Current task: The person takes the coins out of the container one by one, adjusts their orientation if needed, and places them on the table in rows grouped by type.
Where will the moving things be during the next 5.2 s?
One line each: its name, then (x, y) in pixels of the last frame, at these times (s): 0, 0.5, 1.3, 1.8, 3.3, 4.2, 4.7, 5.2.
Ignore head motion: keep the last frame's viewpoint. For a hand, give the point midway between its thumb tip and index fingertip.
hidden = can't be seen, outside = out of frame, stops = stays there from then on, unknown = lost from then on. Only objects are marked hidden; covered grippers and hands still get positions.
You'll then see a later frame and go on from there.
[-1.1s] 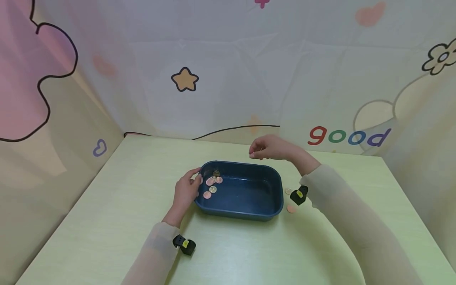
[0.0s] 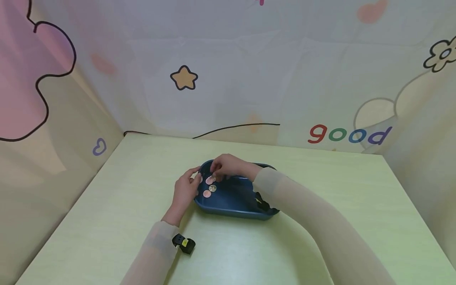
copper coin: (209, 180) (209, 181) (210, 182) (213, 177) (285, 187) (308, 208) stops
right hand: (216, 172) (213, 177) (214, 177) (216, 171) (284, 182) (307, 202) stops

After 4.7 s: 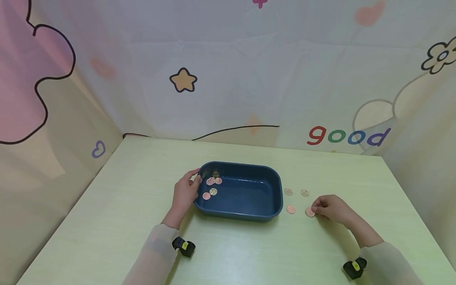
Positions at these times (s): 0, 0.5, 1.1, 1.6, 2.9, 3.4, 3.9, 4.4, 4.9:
right hand: (309, 205) (308, 204) (309, 204) (308, 204) (284, 164) (251, 161) (228, 172) (220, 181) (215, 185)

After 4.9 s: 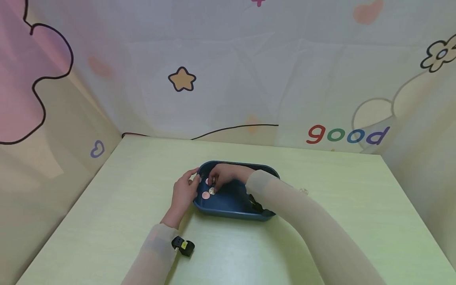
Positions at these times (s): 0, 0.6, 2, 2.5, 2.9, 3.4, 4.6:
gold coin: (212, 191) (213, 191) (241, 169) (284, 172) (301, 177) (317, 187) (322, 192)
right hand: (215, 185) (216, 187) (245, 165) (283, 169) (299, 174) (315, 182) (321, 187)

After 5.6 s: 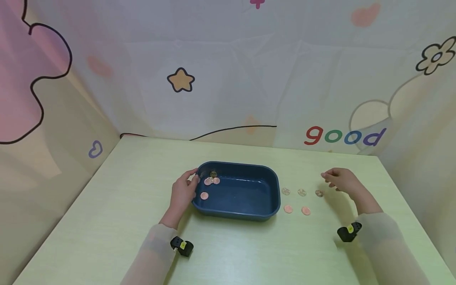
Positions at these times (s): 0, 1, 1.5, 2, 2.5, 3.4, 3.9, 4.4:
copper coin: (204, 196) (204, 196) (204, 196) (204, 196) (204, 195) (213, 193) (222, 173) (260, 178)
right hand: (319, 174) (258, 158) (227, 170) (211, 183) (210, 188) (216, 186) (226, 169) (261, 174)

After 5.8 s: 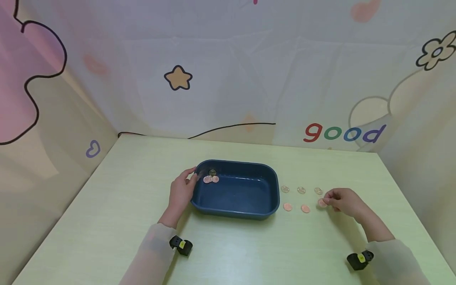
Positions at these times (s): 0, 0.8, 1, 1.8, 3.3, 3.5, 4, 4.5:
right hand: (320, 196) (322, 201) (322, 202) (321, 198) (240, 160) (229, 164) (214, 172) (210, 177)

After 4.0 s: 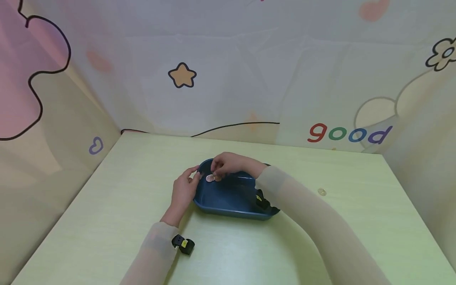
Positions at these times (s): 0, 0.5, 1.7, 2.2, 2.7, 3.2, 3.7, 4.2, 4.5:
copper coin: (209, 178) (209, 179) (208, 187) (212, 190) (214, 183) (232, 176) (272, 177) (310, 189) (328, 198)
right hand: (217, 171) (213, 176) (211, 183) (214, 184) (217, 177) (236, 171) (271, 173) (307, 184) (324, 193)

